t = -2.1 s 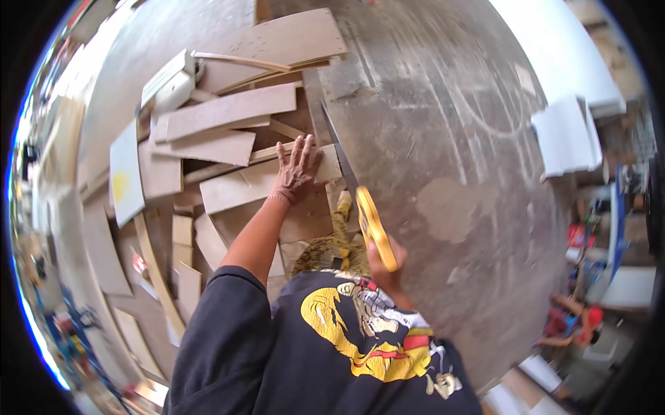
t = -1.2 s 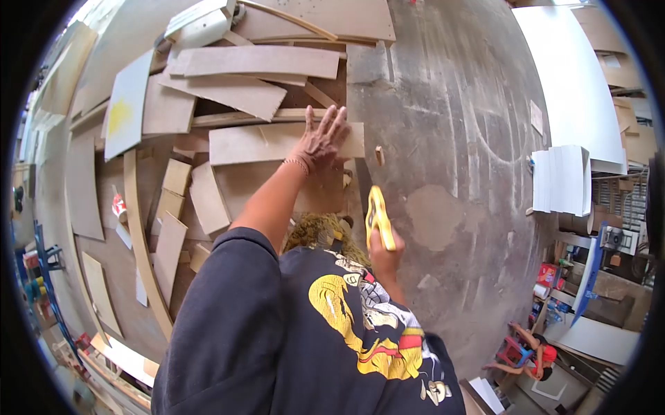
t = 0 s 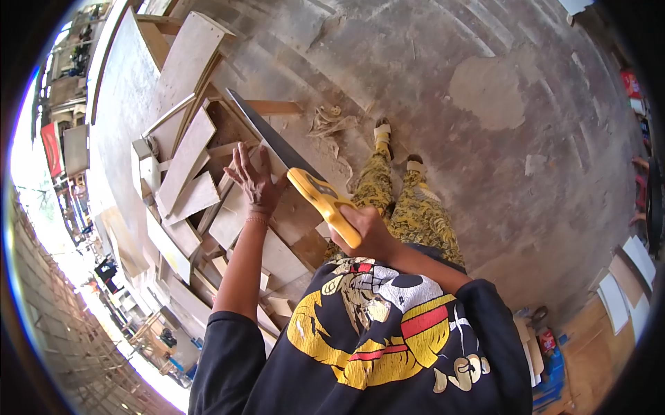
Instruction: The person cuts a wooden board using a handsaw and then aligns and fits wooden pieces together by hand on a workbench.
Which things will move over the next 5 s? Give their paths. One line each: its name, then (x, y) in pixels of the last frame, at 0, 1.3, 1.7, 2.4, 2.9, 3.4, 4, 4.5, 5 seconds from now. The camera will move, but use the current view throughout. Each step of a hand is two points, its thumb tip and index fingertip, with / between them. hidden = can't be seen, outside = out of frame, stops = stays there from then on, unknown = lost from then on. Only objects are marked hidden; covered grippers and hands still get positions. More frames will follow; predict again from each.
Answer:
handsaw with yellow handle: (294, 171) (280, 149) (203, 160) (183, 169) (189, 165) stops
light tan plywood board: (237, 207) (248, 195) (255, 188) (260, 183) (251, 203) (320, 305) (338, 320) (342, 321) (343, 322)
pinkish-brown plywood board: (264, 308) (264, 308) (264, 308) (264, 308) (264, 308) (264, 308) (268, 312) (271, 309) (291, 324)
left hand: (285, 173)/(265, 147) (283, 179)/(243, 165) (257, 210)/(228, 206) (237, 224)/(247, 245) (247, 233)/(252, 236) (323, 335)/(325, 336) (332, 356)/(331, 355) (321, 329)/(297, 341) (319, 363)/(321, 363)
right hand: (331, 224)/(334, 217) (308, 215)/(319, 212) (219, 209)/(217, 205) (230, 204)/(199, 193) (269, 208)/(225, 199) (300, 297)/(268, 314) (278, 326)/(258, 326) (274, 323)/(256, 324) (277, 339)/(262, 336)

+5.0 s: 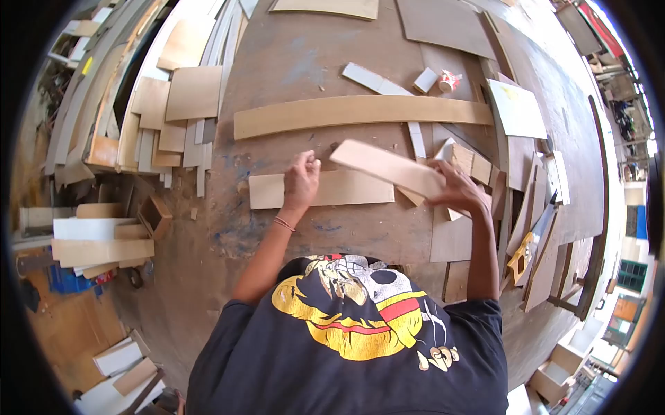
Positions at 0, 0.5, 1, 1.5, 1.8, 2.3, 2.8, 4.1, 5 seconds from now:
pinkish-brown plywood board: (391, 169) (325, 152) (318, 166) (329, 167) stops
small square wooden piece: (412, 196) (412, 196) (412, 196) (412, 196) (412, 196) (412, 196) (412, 196) (410, 183) (401, 184)
left hand: (324, 164)/(313, 153) (250, 150)/(249, 143) (251, 179)/(253, 173) (250, 176)/(249, 171) (249, 175)/(246, 172) (248, 176)/(247, 174) (243, 180)/(247, 173) (250, 181)/(247, 174) (250, 181)/(247, 174)
right hand: (429, 204)/(432, 163) (355, 157)/(343, 131) (342, 165)/(344, 160) (399, 152)/(402, 145) (416, 164)/(403, 165) (418, 166)/(403, 163) (419, 168)/(403, 165) (410, 186)/(421, 168) (403, 181)/(411, 161)

